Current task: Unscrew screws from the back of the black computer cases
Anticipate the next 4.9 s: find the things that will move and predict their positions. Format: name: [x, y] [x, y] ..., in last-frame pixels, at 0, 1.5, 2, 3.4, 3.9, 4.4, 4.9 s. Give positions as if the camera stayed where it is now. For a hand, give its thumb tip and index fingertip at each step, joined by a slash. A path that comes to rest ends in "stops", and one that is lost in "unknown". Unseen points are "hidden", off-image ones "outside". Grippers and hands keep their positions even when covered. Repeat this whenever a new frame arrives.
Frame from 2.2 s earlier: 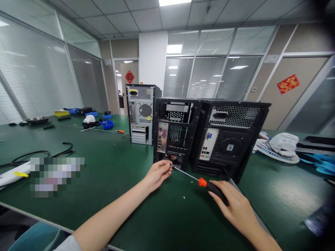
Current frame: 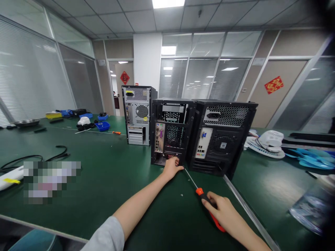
orange and black screwdriver: [203, 197] [198, 192] [194, 193] [189, 190] [188, 190] [185, 190] [184, 189]
right hand: [202, 197]/[210, 207] [197, 193]/[205, 203] [192, 188]/[193, 198] [187, 190]/[188, 194] [189, 191]/[188, 190] [188, 194]/[183, 188] [187, 195]/[181, 187]

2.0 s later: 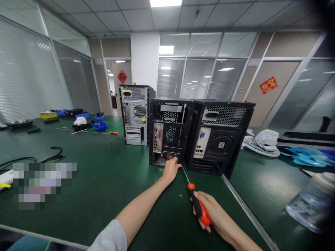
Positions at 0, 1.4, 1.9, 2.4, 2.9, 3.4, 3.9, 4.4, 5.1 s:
orange and black screwdriver: [193, 195] [188, 192] [187, 192] stops
left hand: [180, 166]/[180, 165] [180, 166]/[179, 166] [180, 166]/[179, 166] [180, 166]/[179, 166] [180, 166]/[179, 166] [179, 167]/[178, 166] [179, 167]/[179, 165] [179, 168]/[179, 165] [183, 178]/[188, 185]
right hand: [192, 190]/[192, 200] [187, 192]/[187, 196] [189, 193]/[187, 192] [187, 196]/[183, 190] [186, 197]/[180, 189] [186, 199]/[182, 195] [187, 198]/[182, 191] [186, 200]/[178, 193] [189, 196]/[185, 192]

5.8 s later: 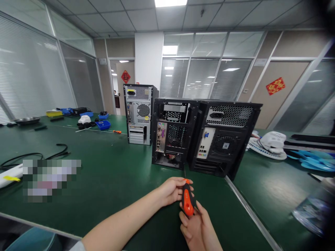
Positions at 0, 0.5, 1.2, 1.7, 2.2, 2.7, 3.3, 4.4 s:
right hand: [194, 200]/[186, 201] [189, 214]/[192, 198] [196, 215]/[181, 199] [191, 212]/[181, 198] [188, 211]/[184, 198] [186, 209]/[185, 198] [187, 211]/[184, 201] [187, 209]/[187, 204]

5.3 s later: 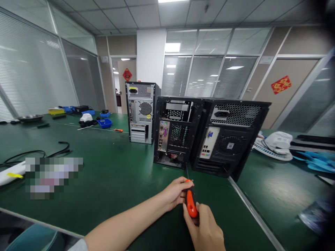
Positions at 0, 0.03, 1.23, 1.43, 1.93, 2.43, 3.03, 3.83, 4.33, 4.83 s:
left hand: [194, 183]/[192, 185] [194, 183]/[192, 185] [195, 179]/[187, 184] [195, 180]/[187, 184] [187, 179]/[195, 184] [186, 182]/[194, 182] [185, 182]/[193, 180] [186, 183]/[193, 180] [187, 181]/[193, 180] [188, 179]/[192, 179]
right hand: [190, 211]/[190, 210] [190, 210]/[190, 210] [186, 199]/[195, 199] [186, 198]/[194, 200] [186, 201]/[194, 204] [189, 202]/[196, 202] [194, 203]/[194, 204] [198, 206]/[184, 203] [196, 204]/[185, 201] [194, 202]/[180, 201]

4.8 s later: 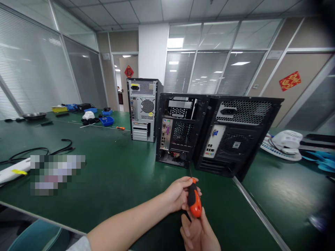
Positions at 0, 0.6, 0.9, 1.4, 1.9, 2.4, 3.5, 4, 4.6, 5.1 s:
left hand: [193, 180]/[197, 180] [195, 180]/[195, 181] [198, 182]/[194, 182] [203, 184]/[194, 183] [205, 183]/[194, 184] [203, 183]/[194, 185] [204, 184]/[196, 187] [200, 180]/[200, 185] stops
right hand: [200, 204]/[184, 203] [191, 210]/[198, 203] [187, 209]/[194, 197] [184, 207]/[192, 199] [188, 207]/[194, 205] [190, 204]/[197, 206] [190, 203]/[196, 206] [197, 204]/[194, 210] [207, 205]/[198, 212] [207, 206]/[193, 217]

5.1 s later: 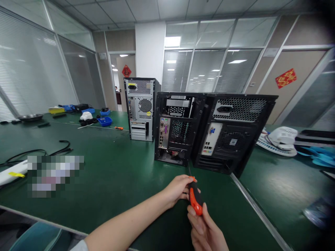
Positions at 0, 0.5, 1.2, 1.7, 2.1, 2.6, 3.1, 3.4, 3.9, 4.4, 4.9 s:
left hand: [195, 177]/[197, 182] [191, 178]/[197, 181] [189, 179]/[197, 179] [189, 182]/[196, 179] [189, 180]/[196, 178] [191, 183]/[197, 179] [191, 183]/[197, 180] [191, 182]/[196, 180] [192, 182]/[195, 180] [192, 181]/[194, 180] [190, 179]/[196, 178]
right hand: [203, 202]/[190, 213] [201, 205]/[194, 209] [199, 206]/[202, 219] [197, 207]/[196, 219] [195, 208]/[202, 201] [187, 204]/[193, 192] [186, 204]/[192, 194] [188, 201]/[192, 195] [186, 199]/[190, 198] [188, 196]/[190, 200] [194, 197]/[193, 201]

